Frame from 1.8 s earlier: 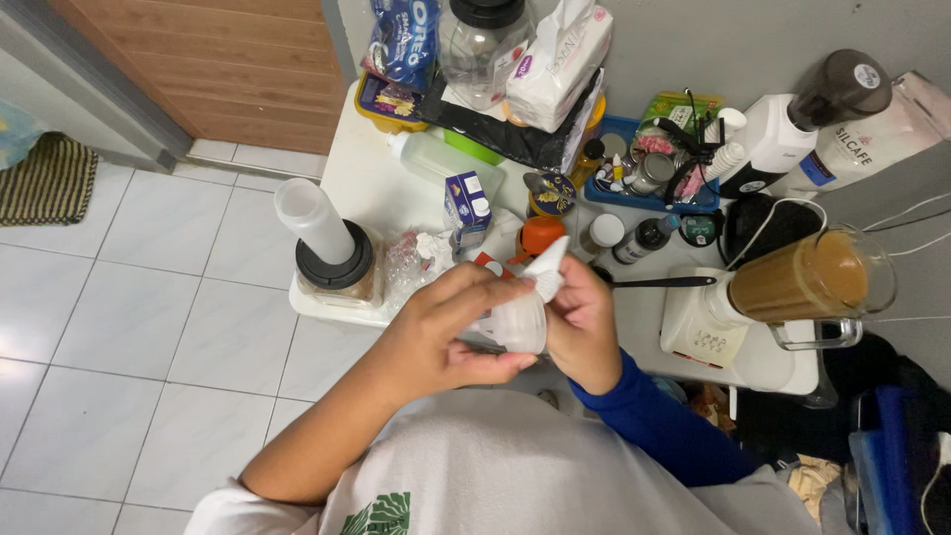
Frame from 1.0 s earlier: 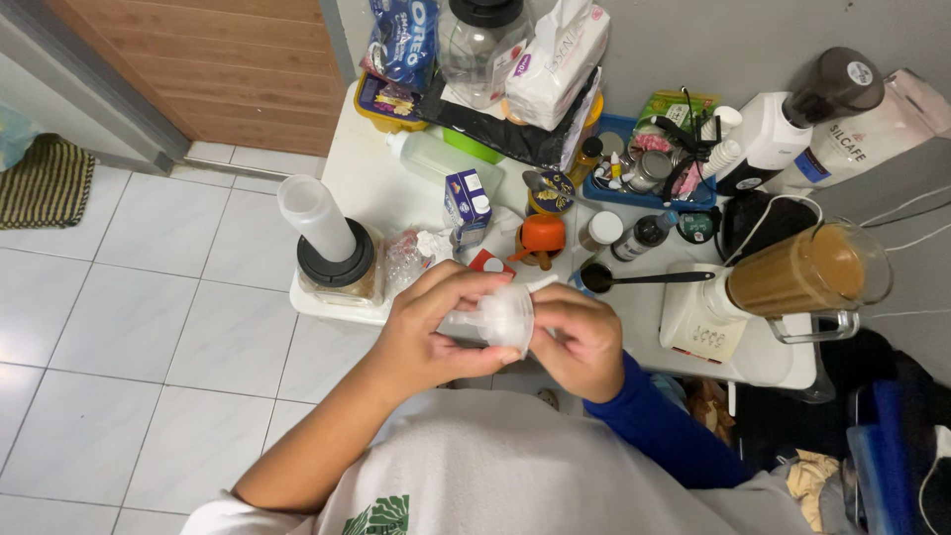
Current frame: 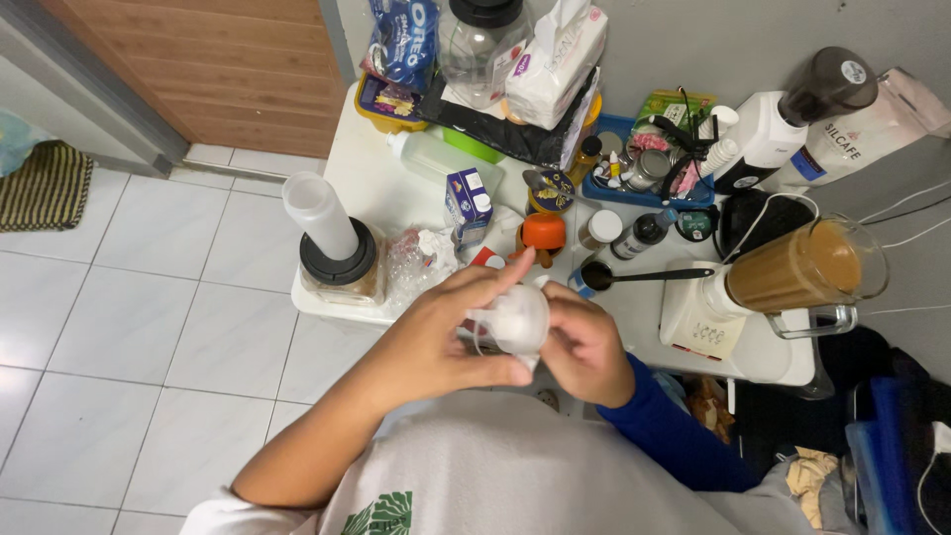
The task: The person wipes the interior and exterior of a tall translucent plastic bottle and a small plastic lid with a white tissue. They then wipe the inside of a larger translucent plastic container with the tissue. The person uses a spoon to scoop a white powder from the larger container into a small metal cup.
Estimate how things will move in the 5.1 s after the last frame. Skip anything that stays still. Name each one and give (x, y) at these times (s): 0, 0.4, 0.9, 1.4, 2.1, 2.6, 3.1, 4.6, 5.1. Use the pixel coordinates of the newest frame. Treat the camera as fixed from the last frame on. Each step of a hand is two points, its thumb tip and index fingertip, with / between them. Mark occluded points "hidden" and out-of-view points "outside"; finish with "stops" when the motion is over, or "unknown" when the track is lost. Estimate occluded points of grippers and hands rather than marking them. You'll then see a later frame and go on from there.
small translucent plastic lid: (516, 318) (489, 291) (485, 304) (488, 295) (491, 286) (493, 320) (472, 272) (470, 212) (469, 191)
crumpled white tissue: (529, 324) (532, 329) (514, 285) (509, 275) (521, 290) (515, 318) (499, 304) (517, 344) (552, 350)
left hand: (525, 389)/(535, 265) (503, 331)/(499, 256) (497, 332)/(490, 270) (504, 325)/(492, 259) (503, 326)/(481, 250) (491, 357)/(502, 285) (487, 306)/(474, 235) (474, 230)/(458, 195) (469, 209)/(459, 169)
right hand: (532, 333)/(518, 320) (534, 297)/(515, 285) (517, 288)/(511, 272) (524, 286)/(522, 275) (522, 308)/(523, 274) (518, 305)/(517, 295) (509, 311)/(509, 286) (519, 334)/(510, 334) (555, 340)/(547, 336)

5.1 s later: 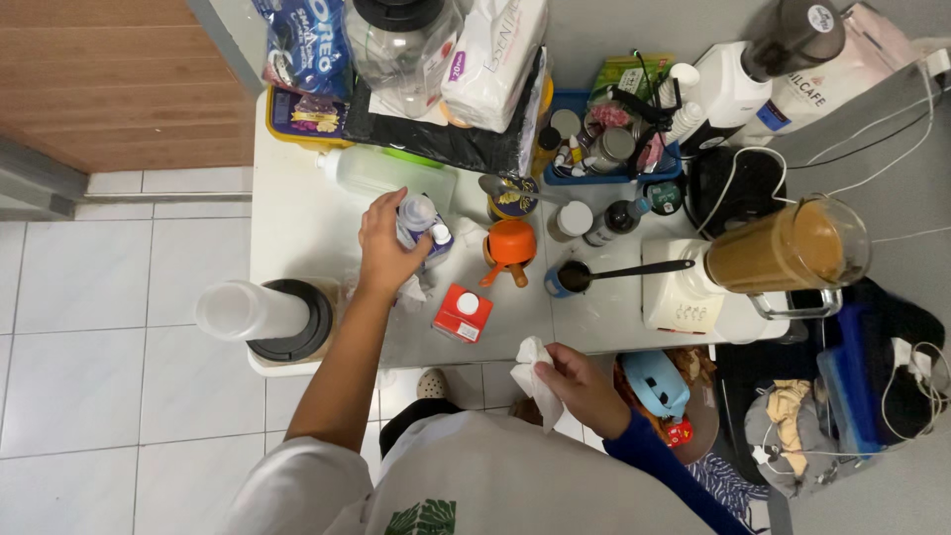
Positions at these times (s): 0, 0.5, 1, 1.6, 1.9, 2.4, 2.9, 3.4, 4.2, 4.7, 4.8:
crumpled white tissue: (536, 376) (555, 367) (573, 377) (612, 294) (616, 330) (622, 395) hidden hidden (591, 387) (577, 460) (585, 466)
tall translucent plastic bottle: (395, 178) (395, 178) (373, 186) (428, 280) (453, 379) (437, 473) (432, 430) (446, 462) (442, 482) (423, 462) (422, 460)
white bottle cap: (328, 163) (328, 163) (308, 176) (544, 285) (589, 387) (547, 444) (561, 383) (509, 321) (521, 335) stops
left hand: (421, 234)/(401, 193) (374, 159)/(363, 199) (374, 174)/(341, 193) (477, 300)/(443, 250) (501, 396)/(489, 329) (475, 475)/(464, 390) (427, 467)/(425, 375) (446, 465)/(408, 393) (460, 461)/(412, 421) (444, 441)/(408, 406) (446, 441)/(409, 408)
right hand: (538, 367)/(528, 360) (560, 357)/(551, 347) (582, 368)/(570, 359) (614, 325)/(610, 275) (537, 376)/(574, 318) (589, 460)/(580, 386) (557, 410)/(566, 347) (496, 336)/(533, 310) (604, 422)/(604, 369) (598, 454)/(586, 430) (599, 471)/(593, 443)

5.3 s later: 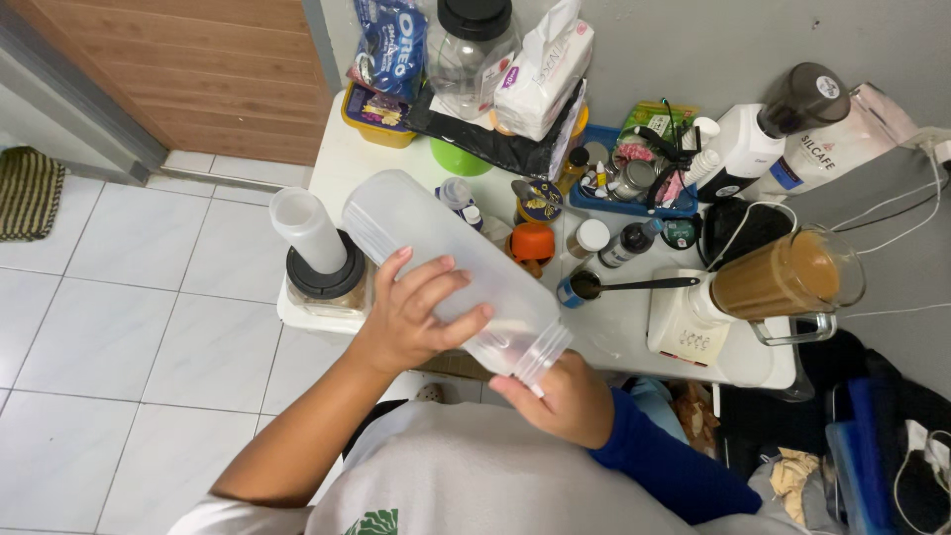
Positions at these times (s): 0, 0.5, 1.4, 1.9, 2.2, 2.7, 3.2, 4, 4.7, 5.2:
crumpled white tissue: (520, 345) (518, 320) (483, 284) (528, 278) (487, 305) (495, 298) (485, 314) (602, 307) (499, 258) (452, 305)
tall translucent plastic bottle: (453, 275) (445, 224) (424, 201) (487, 201) (446, 209) (451, 220) (449, 242) (467, 244) (483, 276) (486, 265)
left hand: (465, 304)/(482, 308) (393, 242)/(472, 206) (380, 217)/(437, 186) (411, 238)/(447, 204) (455, 247)/(425, 206) (451, 256)/(448, 222) (438, 254)/(453, 237) (424, 226)/(482, 228) (440, 242)/(502, 245) (440, 246)/(492, 255)
right hand: (499, 386)/(498, 357) (509, 336)/(503, 311) (483, 328)/(476, 311) (515, 309)/(512, 298) (487, 325)/(478, 309) (486, 331)/(485, 311) (484, 354)/(488, 315) (605, 329)/(604, 310) (499, 328)/(494, 270) (465, 411)/(456, 314)

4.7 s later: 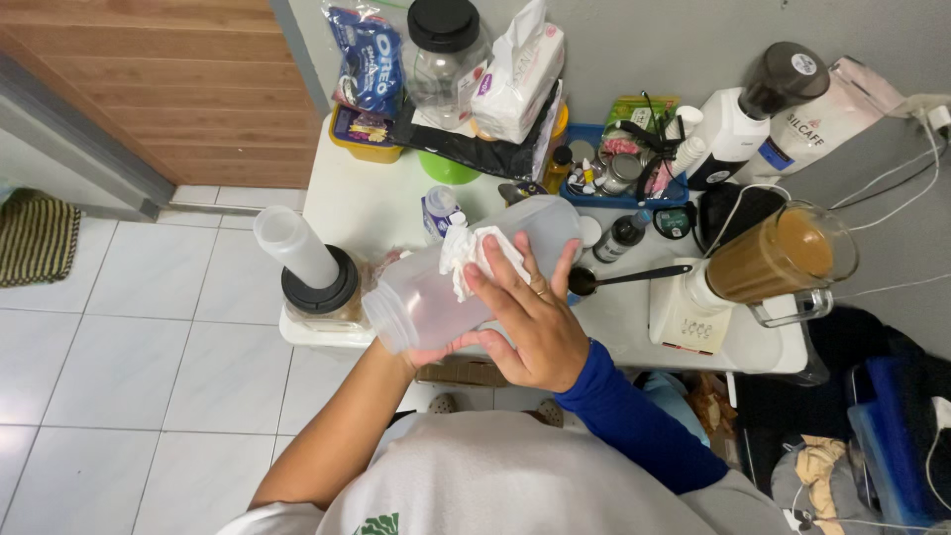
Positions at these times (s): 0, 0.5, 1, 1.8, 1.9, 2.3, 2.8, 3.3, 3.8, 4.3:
crumpled white tissue: (478, 256) (435, 305) (510, 222) (508, 221) (515, 216) (456, 313) (495, 251) (470, 306) (471, 315) (444, 380)
tall translucent plastic bottle: (468, 275) (473, 264) (469, 303) (482, 311) (485, 306) (467, 295) (478, 311) (482, 300) (482, 303) (492, 317)
left hand: (422, 245)/(485, 243) (427, 249)/(478, 254) (428, 275)/(490, 281) (469, 305)/(468, 247) (470, 314)/(465, 245) (427, 265)/(487, 273) (447, 288)/(471, 257) (440, 287)/(473, 261) (444, 284)/(470, 251) (439, 287)/(487, 279)
right hand: (484, 325)/(473, 268) (454, 408)/(439, 314) (521, 321)/(517, 229) (511, 284)/(501, 231) (517, 274)/(510, 224) (487, 358)/(456, 327) (505, 314)/(480, 276) (490, 370)/(459, 331) (494, 372)/(467, 327) (487, 411)/(450, 383)

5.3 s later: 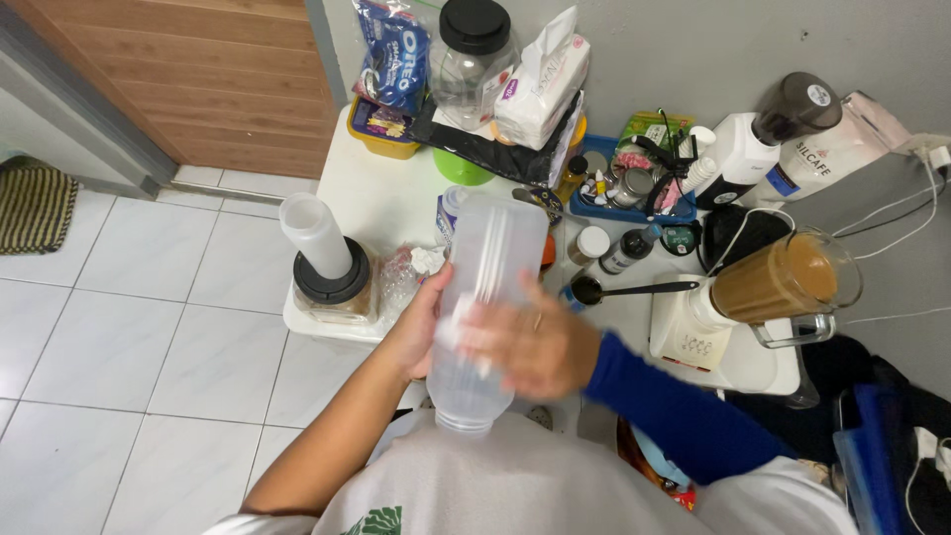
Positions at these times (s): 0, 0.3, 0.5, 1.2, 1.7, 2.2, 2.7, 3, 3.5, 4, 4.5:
crumpled white tissue: (464, 327) (481, 264) (469, 305) (563, 224) (518, 313) (518, 303) (465, 207) hidden hidden hidden hidden
tall translucent plastic bottle: (487, 311) (468, 305) (471, 331) (493, 325) (465, 265) (461, 260) (439, 226) (437, 218) (427, 210) (413, 184) (422, 233)
white tissue sheet: (550, 40) (550, 40) (550, 40) (550, 40) (550, 40) (550, 40) (550, 40) (555, 21) outside (402, 178) (470, 215)
left hand: (449, 269)/(485, 258) (434, 257)/(479, 247) (453, 274)/(491, 265) (476, 259)/(514, 264) (416, 225)/(450, 214) (414, 233)/(453, 223) (400, 219)/(440, 202) (396, 215)/(435, 201) (387, 207)/(427, 193) (390, 187)/(429, 174) (381, 216)/(415, 207)
right hand: (500, 376)/(463, 345) (510, 320)/(484, 271) (503, 336)/(473, 309) (559, 223)/(555, 222) (504, 342)/(502, 318) (525, 318)/(522, 300) (484, 267)/(466, 225) (519, 67)/(535, 31) outside (463, 206)/(455, 185) (482, 294)/(495, 252)

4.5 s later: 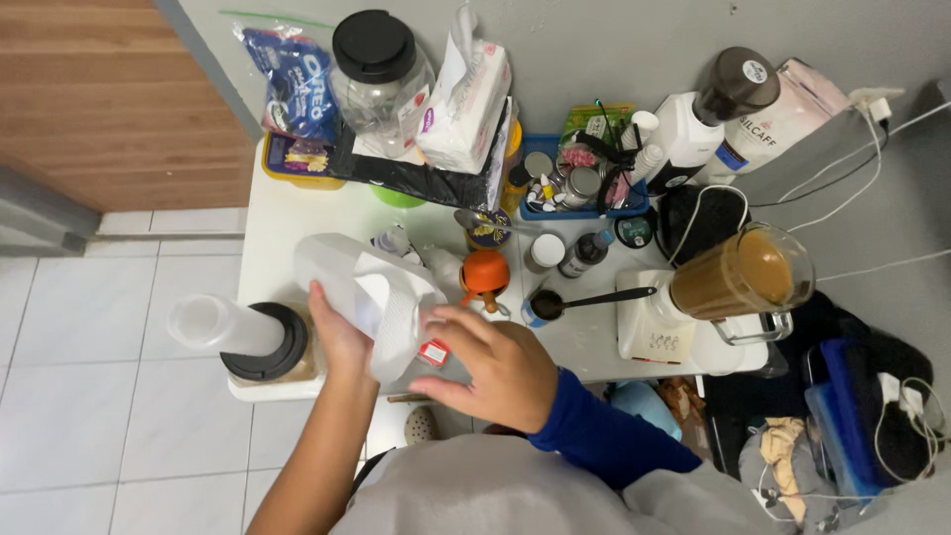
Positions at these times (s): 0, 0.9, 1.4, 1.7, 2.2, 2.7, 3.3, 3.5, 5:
tall translucent plastic bottle: (364, 290) (383, 313) (380, 315) (405, 272) (478, 248) (501, 259) (487, 254) (456, 239) (470, 259)
white tissue sheet: (391, 315) (413, 330) (410, 328) (432, 280) (473, 269) (483, 260) (482, 261) (499, 258) (468, 261)
long metal spoon: (487, 229) (488, 218) (532, 232) (555, 290) (575, 278) (570, 304) (563, 305) (595, 307) (545, 320)
left hand: (315, 284)/(353, 262) (330, 326)/(356, 289) (325, 337)/(349, 290) (347, 294)/(370, 248) (422, 261)/(426, 225) (413, 257)/(461, 212) (413, 233)/(435, 203) (371, 239)/(415, 198) (403, 249)/(415, 214)
right hand: (422, 388)/(429, 340) (512, 230)/(515, 218) (589, 248)/(577, 235) (630, 304)/(629, 298) (619, 297)/(613, 284) (590, 326)/(567, 311) (599, 332)/(578, 331) (646, 333)/(612, 315) (583, 343)/(557, 332)

